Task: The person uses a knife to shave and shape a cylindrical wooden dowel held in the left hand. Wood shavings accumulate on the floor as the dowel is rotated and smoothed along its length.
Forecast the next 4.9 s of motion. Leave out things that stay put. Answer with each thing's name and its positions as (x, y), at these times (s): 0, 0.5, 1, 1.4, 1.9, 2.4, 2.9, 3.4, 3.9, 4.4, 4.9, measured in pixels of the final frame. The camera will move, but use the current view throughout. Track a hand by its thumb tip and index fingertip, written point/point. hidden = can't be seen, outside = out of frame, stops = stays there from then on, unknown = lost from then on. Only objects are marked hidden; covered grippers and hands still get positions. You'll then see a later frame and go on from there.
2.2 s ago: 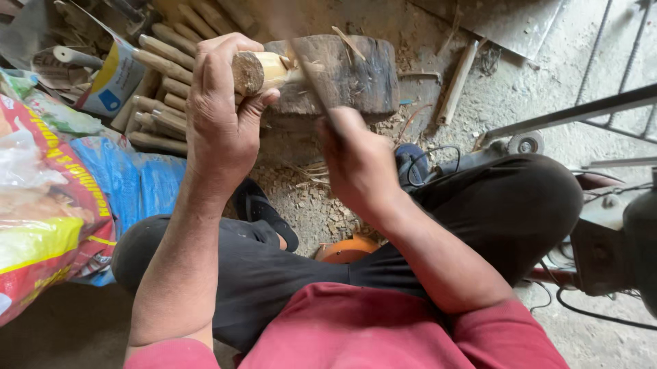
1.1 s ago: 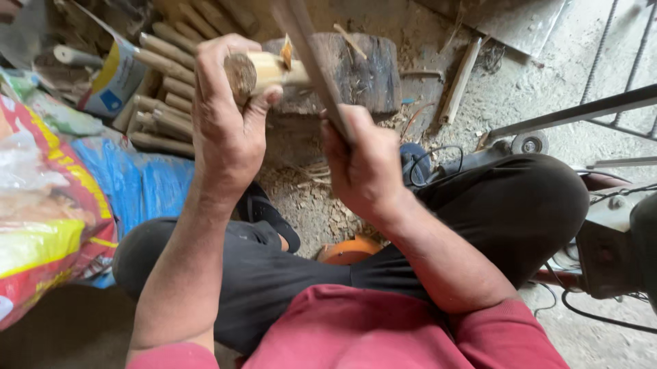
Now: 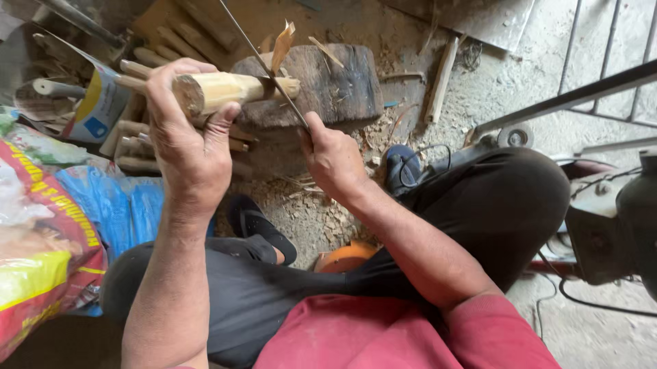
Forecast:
pale wooden dowel with metal ferrule: (236, 90) (221, 74) (230, 70) (234, 71) (234, 88) (229, 82) (215, 65) (228, 90) (235, 83) (234, 76) (227, 71)
long knife with red handle: (277, 84) (297, 82) (291, 71) (304, 74) (284, 86) (269, 89) (329, 75) (276, 83) (278, 84) (270, 77) (279, 74)
left hand: (244, 94)/(190, 61) (239, 82)/(190, 59) (240, 89)/(191, 63) (248, 86)/(192, 63) (244, 85)/(194, 58) (233, 86)/(179, 61) (204, 80)/(152, 47) (241, 102)/(192, 69) (250, 101)/(201, 77) (253, 91)/(195, 60) (247, 97)/(192, 60)
right hand: (298, 124)/(306, 122) (297, 119)/(301, 126) (305, 115)/(312, 114) (307, 111)/(312, 112) (302, 120)/(313, 118) (303, 128)/(313, 127) (331, 107)/(330, 114) (306, 143)/(312, 145) (308, 144)/(307, 135) (296, 133)/(303, 134) (300, 126)/(304, 125)

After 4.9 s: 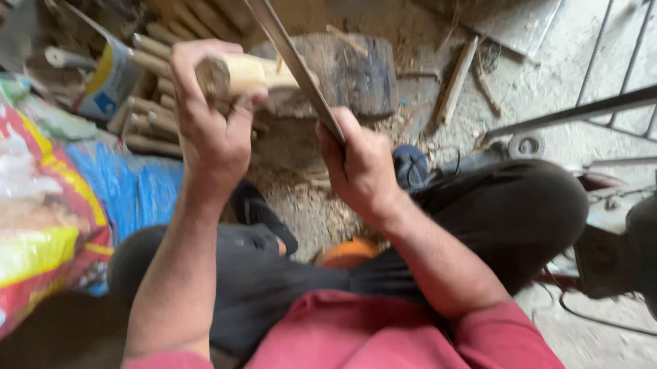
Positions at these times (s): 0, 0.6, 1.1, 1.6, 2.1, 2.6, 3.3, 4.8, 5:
pale wooden dowel with metal ferrule: (257, 75) (259, 82) (262, 95) (263, 76) (251, 74) (246, 80) (256, 88) (249, 79) (255, 72)
long knife with red handle: (304, 80) (276, 89) (297, 89) (301, 83) (322, 89) (341, 89) (272, 94) (283, 88) (264, 84)
left hand: (274, 101)/(225, 63) (274, 105)/(224, 74) (267, 99)/(216, 70) (265, 95)/(218, 74) (246, 82)/(201, 59) (231, 88)/(184, 49) (256, 108)/(214, 78) (253, 91)/(200, 64) (254, 93)/(203, 68)
right hand: (321, 131)/(325, 130) (315, 139)/(319, 136) (320, 131)/(326, 135) (327, 129)/(329, 133) (321, 127)/(322, 134) (338, 127)/(335, 133) (305, 149)/(308, 143) (303, 138)/(312, 136) (306, 141)/(312, 139)

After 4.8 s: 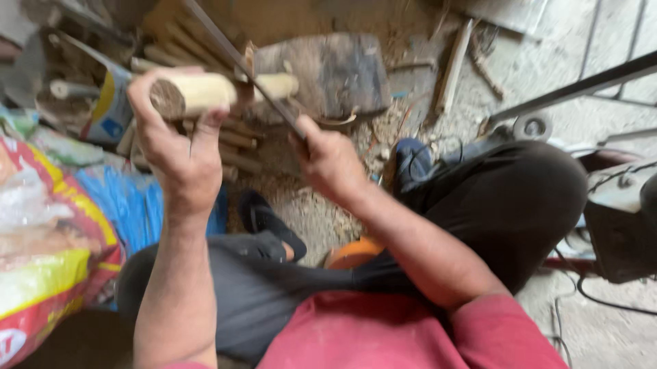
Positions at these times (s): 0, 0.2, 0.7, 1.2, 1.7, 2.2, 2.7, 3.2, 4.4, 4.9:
pale wooden dowel with metal ferrule: (223, 92) (228, 85) (226, 99) (229, 103) (220, 92) (223, 100) (222, 95) (225, 99) (265, 125) (230, 93)
long knife with red handle: (265, 94) (245, 93) (251, 95) (269, 99) (271, 86) (268, 93) (252, 98) (281, 91) (265, 87) (307, 84)
left hand: (228, 103)/(173, 83) (230, 105)/(176, 86) (233, 110)/(175, 91) (233, 108)/(180, 88) (231, 115)/(179, 95) (226, 99)/(172, 82) (225, 113)/(170, 93) (228, 97)/(174, 80) (253, 107)/(257, 86) (244, 103)/(213, 69)
right hand: (291, 142)/(300, 140) (293, 145)/(300, 143) (295, 145)/(302, 142) (299, 143)/(303, 137) (295, 136)/(299, 134) (297, 130)/(305, 126) (299, 140)/(303, 141) (311, 132)/(314, 122) (323, 142)/(331, 145) (327, 154)/(321, 160)

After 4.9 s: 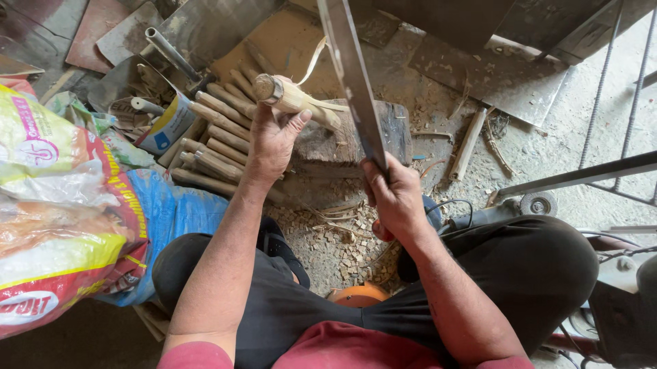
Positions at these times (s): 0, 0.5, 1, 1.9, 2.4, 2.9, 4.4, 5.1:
pale wooden dowel with metal ferrule: (298, 101) (301, 109) (314, 104) (315, 106) (303, 104) (302, 106) (307, 109) (309, 99)
long knife with red handle: (361, 105) (355, 109) (339, 112) (324, 109) (354, 107) (329, 110) (329, 117) (309, 112)
left hand: (307, 111)/(289, 81) (306, 127)/(286, 96) (315, 124)/(294, 90) (315, 116)/(300, 85) (303, 121)/(281, 96) (308, 121)/(284, 89) (304, 121)/(281, 98) (303, 116)/(275, 91)
right hand: (366, 163)/(359, 168) (361, 174)/(359, 166) (343, 158)/(350, 156) (345, 153)/(351, 150) (353, 158)/(355, 153) (343, 157)/(349, 159) (346, 166)/(347, 164) (342, 165)/(346, 159)

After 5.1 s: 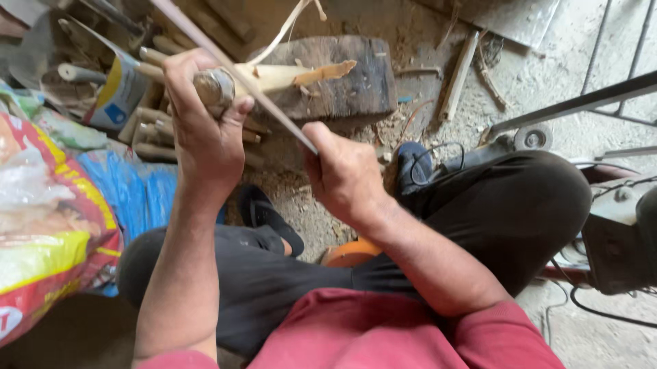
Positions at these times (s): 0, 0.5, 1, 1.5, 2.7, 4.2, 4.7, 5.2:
pale wooden dowel with metal ferrule: (254, 81) (239, 97) (245, 88) (240, 93) (261, 102) (259, 96) (250, 101) (254, 94)
long knife with red handle: (259, 96) (276, 94) (277, 93) (297, 91) (265, 99) (270, 100) (276, 105) (260, 100)
left hand: (251, 103)/(208, 79) (239, 96)/(199, 78) (240, 99)/(198, 84) (227, 103)/(186, 79) (252, 114)/(224, 86) (252, 111)/(221, 89) (250, 107)/(209, 90) (249, 106)/(206, 84)
right hand: (308, 152)/(311, 145) (307, 143)/(315, 141) (314, 143)/(320, 145) (314, 145)/(318, 157) (305, 154)/(312, 152) (309, 157)/(314, 153) (312, 160)/(315, 158) (317, 154)/(321, 153)

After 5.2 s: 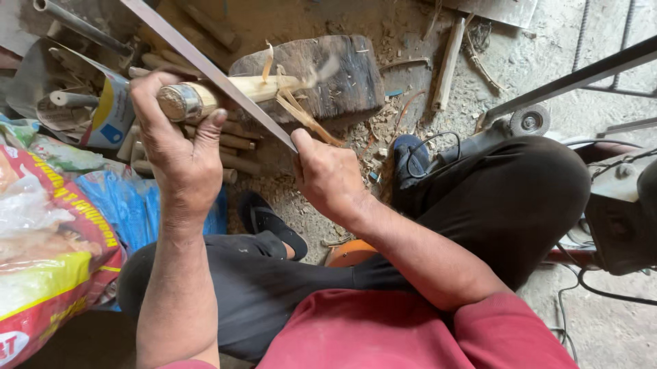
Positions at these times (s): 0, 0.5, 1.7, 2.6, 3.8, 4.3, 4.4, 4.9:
pale wooden dowel with metal ferrule: (228, 94) (220, 101) (227, 88) (233, 138) (220, 105) (216, 100) (221, 99) (213, 87)
long knife with red handle: (241, 98) (289, 91) (276, 85) (269, 95) (259, 94) (274, 90) (251, 91) (278, 83)
left hand: (224, 107)/(175, 89) (211, 115)/(167, 84) (207, 109)/(172, 77) (245, 99)/(273, 111) (221, 109)/(188, 80) (220, 114)/(183, 85) (224, 106)/(184, 75) (222, 111)/(178, 84)
right hand: (305, 148)/(309, 147) (309, 136)/(314, 139) (321, 136)/(320, 134) (311, 143)/(307, 134) (311, 160)/(309, 145) (298, 153)/(299, 147) (295, 151)/(299, 146) (305, 148)/(311, 146)

